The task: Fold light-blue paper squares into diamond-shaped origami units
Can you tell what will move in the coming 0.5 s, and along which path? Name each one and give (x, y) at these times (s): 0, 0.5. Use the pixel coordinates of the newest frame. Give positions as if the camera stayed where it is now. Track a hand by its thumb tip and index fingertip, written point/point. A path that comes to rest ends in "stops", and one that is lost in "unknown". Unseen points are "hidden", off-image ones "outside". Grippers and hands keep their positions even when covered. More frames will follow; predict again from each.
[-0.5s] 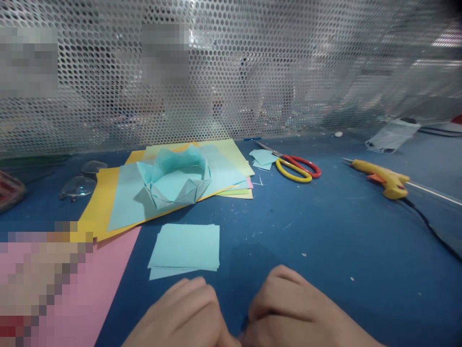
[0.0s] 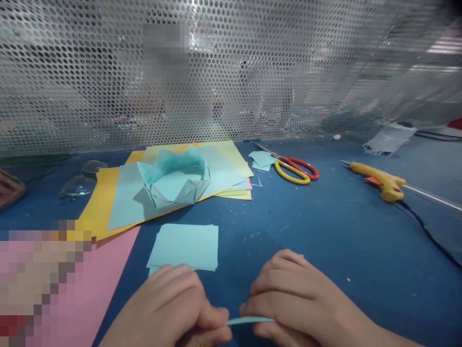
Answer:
light-blue folded paper diamond: (251, 320) (275, 215)
right hand: (244, 321)/(255, 306) (275, 210)/(269, 210)

